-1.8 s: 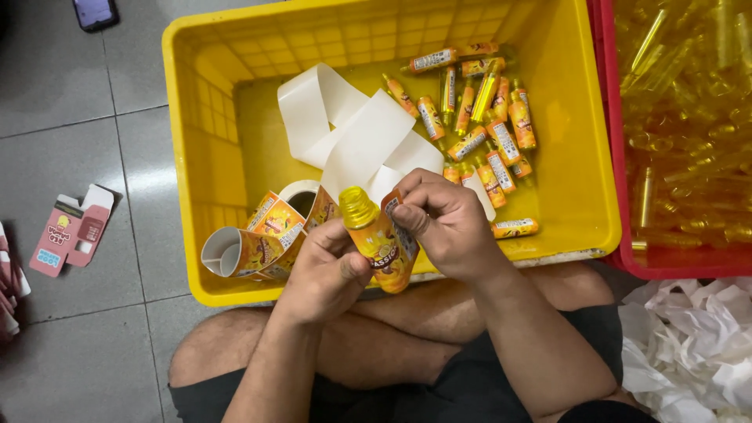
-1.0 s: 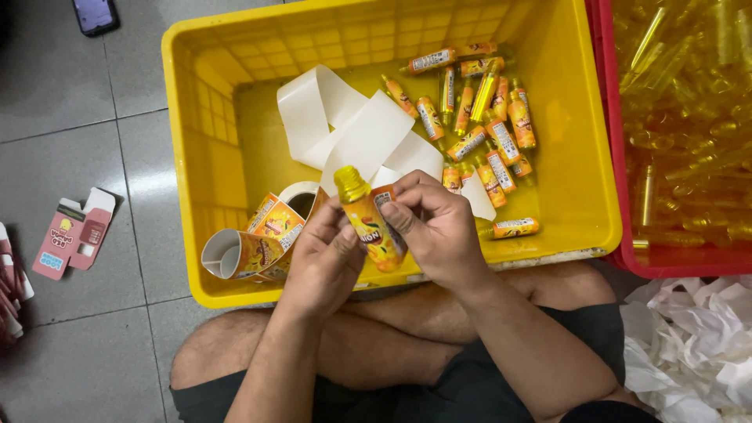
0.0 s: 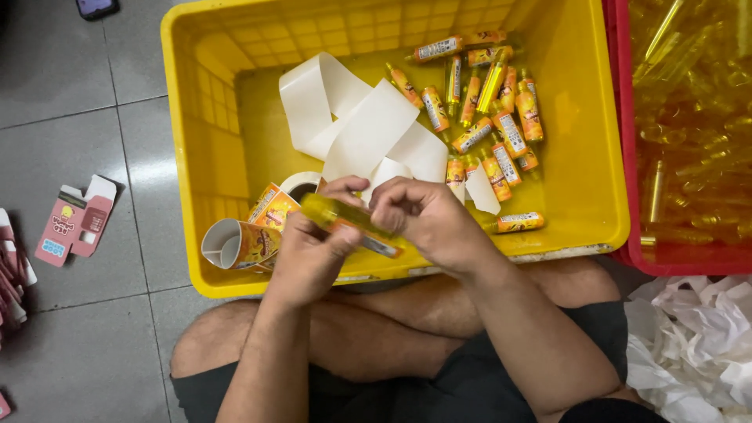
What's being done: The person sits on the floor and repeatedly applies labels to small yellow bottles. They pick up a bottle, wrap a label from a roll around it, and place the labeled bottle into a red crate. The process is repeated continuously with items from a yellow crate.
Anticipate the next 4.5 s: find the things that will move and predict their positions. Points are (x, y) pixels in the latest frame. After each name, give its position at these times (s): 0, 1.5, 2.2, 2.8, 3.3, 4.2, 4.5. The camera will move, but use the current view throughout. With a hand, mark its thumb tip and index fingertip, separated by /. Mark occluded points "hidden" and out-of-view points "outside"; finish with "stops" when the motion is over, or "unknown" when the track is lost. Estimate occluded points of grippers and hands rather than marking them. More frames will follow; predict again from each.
small yellow bottle: (353, 224) (444, 171) stops
orange Passion label: (362, 235) (450, 160) (450, 160) (450, 160) hidden hidden hidden
orange Passion label: hidden (352, 180) (359, 177) (363, 200) (474, 181) (687, 229) outside
label roll with trailing white backing: (298, 203) (306, 203) (308, 202) (317, 210) (323, 220) (294, 222) (294, 222)
left hand: (360, 230)/(359, 207) (316, 213)/(320, 189) (338, 215)/(341, 207) (333, 217)/(352, 204) (326, 223)/(323, 172) (658, 229)/(663, 191) (693, 177)/(702, 153)
right hand: (374, 222)/(375, 212) (365, 196)/(384, 153) (346, 213)/(360, 180) (375, 186)/(365, 185) (534, 174)/(512, 170) (696, 246)/(683, 230) outside/(748, 222)

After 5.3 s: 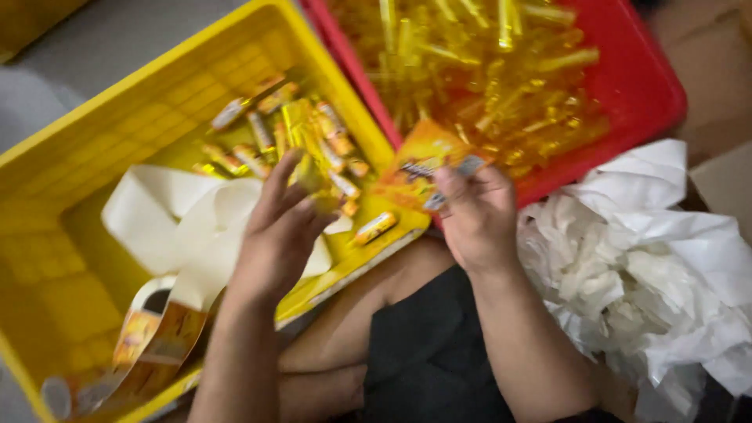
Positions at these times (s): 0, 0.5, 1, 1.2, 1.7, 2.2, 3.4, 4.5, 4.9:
small yellow bottle: (311, 179) (160, 286) (170, 296) (164, 301) (170, 303) (177, 303) (176, 308) (170, 324) (162, 323)
orange Passion label: (431, 168) (209, 286) (235, 289) (238, 294) (236, 296) (226, 301) (212, 307) (202, 318) (191, 321)
left hand: (312, 209)/(299, 157) (181, 316)/(154, 276) (158, 310)/(171, 271) (146, 311)/(172, 267) (152, 313)/(176, 272) (157, 314)/(184, 273) (157, 320)/(182, 276) (208, 365)/(180, 290) (121, 323)/(198, 296)
right hand: (442, 176)/(439, 164) (209, 284)/(220, 277) (235, 270)/(235, 277) (239, 276)/(237, 279) (238, 275)/(237, 275) (229, 281)/(230, 280) (224, 284)/(225, 285) (215, 266)/(219, 292) (194, 272)/(207, 297)

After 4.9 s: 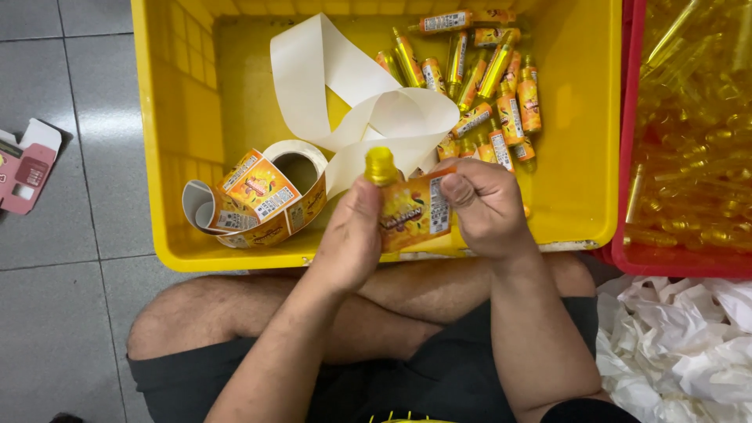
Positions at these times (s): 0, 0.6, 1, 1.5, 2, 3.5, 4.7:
small yellow bottle: (385, 200) (383, 202) (387, 202) (387, 197) (399, 198) (404, 210) (376, 203)
orange Passion label: (414, 213) (417, 211) (418, 211) (419, 209) (424, 208) (425, 219) (397, 210)
left hand: (373, 181)/(412, 189) (389, 189)/(416, 197) (415, 212)/(419, 207) (412, 237)/(420, 184) (417, 247)/(429, 185) (416, 248)/(418, 192) (400, 221)/(394, 178)
right hand: (448, 166)/(431, 197) (446, 163)/(437, 206) (446, 160)/(445, 205) (455, 159)/(445, 204) (456, 168)/(449, 186) (437, 178)/(435, 199) (398, 208)/(405, 182)

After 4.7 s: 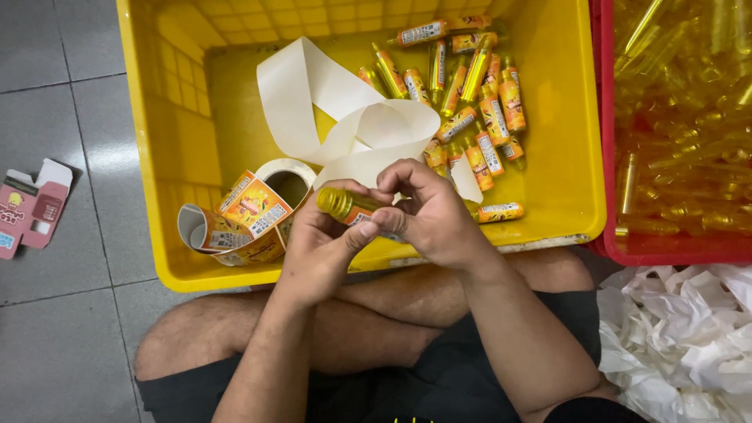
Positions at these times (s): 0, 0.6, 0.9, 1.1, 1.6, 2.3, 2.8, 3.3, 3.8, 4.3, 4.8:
small yellow bottle: (364, 214) (352, 206) (359, 200) (423, 117) (427, 71) stops
orange Passion label: (374, 219) (356, 199) (358, 194) (424, 120) (424, 77) hidden hidden hidden hidden hidden hidden
orange Passion label: hidden hidden hidden hidden hidden (358, 208) (352, 212) (387, 180) (405, 259) (573, 246) outside
label roll with trailing white backing: (283, 196) (283, 196) (283, 196) (283, 196) (294, 195) (285, 195) (286, 193) (292, 199) (293, 209) stops
left hand: (377, 229)/(369, 189) (359, 219)/(335, 210) (363, 223)/(339, 180) (329, 209)/(277, 143) (290, 217)/(294, 205) (340, 223)/(344, 184) (336, 220)/(341, 189) (319, 212)/(315, 158) (355, 237)/(375, 203) (573, 259)/(559, 192) (684, 193)/(689, 169)
right hand: (374, 217)/(382, 191) (379, 215)/(370, 187) (391, 207)/(382, 183) (436, 143)/(458, 103) (383, 190)/(390, 159) (348, 215)/(344, 200) (379, 189)/(364, 199) (405, 209)/(405, 201) (432, 293)/(441, 266) (593, 265)/(579, 237) outside

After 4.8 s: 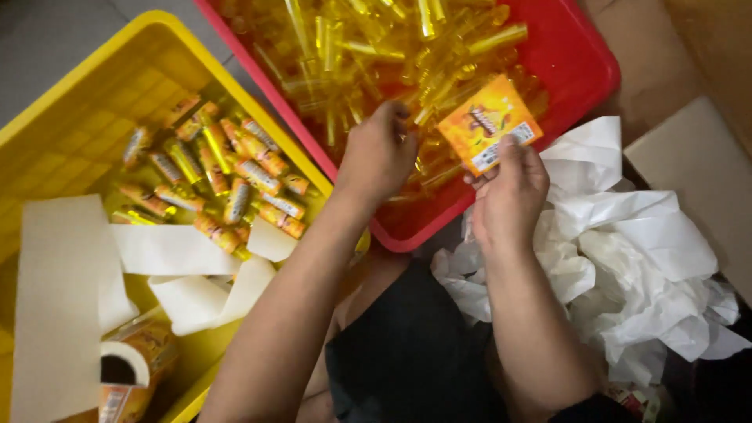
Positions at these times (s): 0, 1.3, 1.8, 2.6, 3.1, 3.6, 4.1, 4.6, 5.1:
orange Passion label: (490, 125) outside (52, 422) outside outside outside outside outside outside
left hand: (414, 138)/(404, 116) outside outside/(7, 373) outside/(27, 369) outside/(30, 373) outside/(26, 377) outside/(70, 362) outside/(63, 379) outside/(38, 385)
right hand: (509, 137)/(498, 144) (106, 392)/(98, 382) (143, 342)/(146, 338) (125, 360)/(134, 357) (123, 364)/(135, 358) (114, 348)/(130, 358) (94, 351)/(121, 374) (95, 351)/(120, 369) (86, 352)/(119, 373)

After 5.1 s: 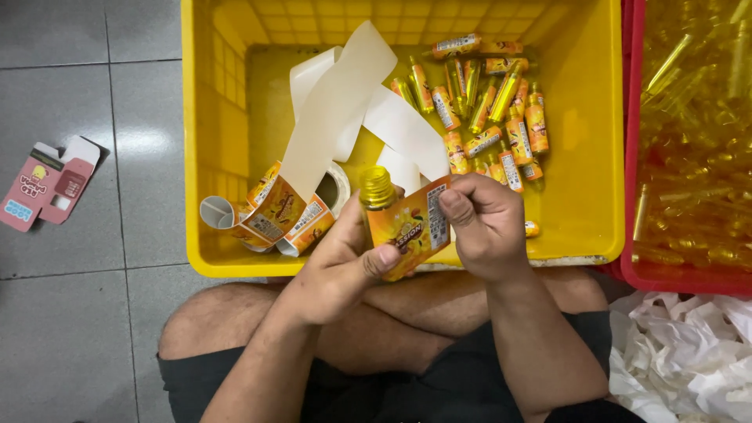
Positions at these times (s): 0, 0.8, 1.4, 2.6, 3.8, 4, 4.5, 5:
small yellow bottle: (384, 221) (406, 239) (401, 222) (489, 178) (669, 220) stops
orange Passion label: (410, 230) (412, 246) (405, 232) (487, 181) (670, 222) stops
orange Passion label: hidden hidden hidden hidden (362, 191) (383, 181) (379, 198) (473, 145)
label roll with trailing white backing: (318, 201) (318, 201) (318, 201) (318, 201) (289, 218) (318, 206) (337, 197) (325, 224)
left hand: (398, 253)/(405, 184) (410, 278)/(411, 236) (394, 239)/(409, 203) (519, 210)/(494, 163) (335, 215)/(331, 194) (349, 215)/(346, 202) (370, 217)/(382, 207) (282, 185)/(266, 144)
right hand: (446, 188)/(444, 222) (440, 197)/(431, 221) (428, 196)/(421, 222) (515, 213)/(517, 191) (377, 199)/(387, 186) (413, 185)/(468, 155) (379, 208)/(374, 188) (497, 159)/(478, 159)

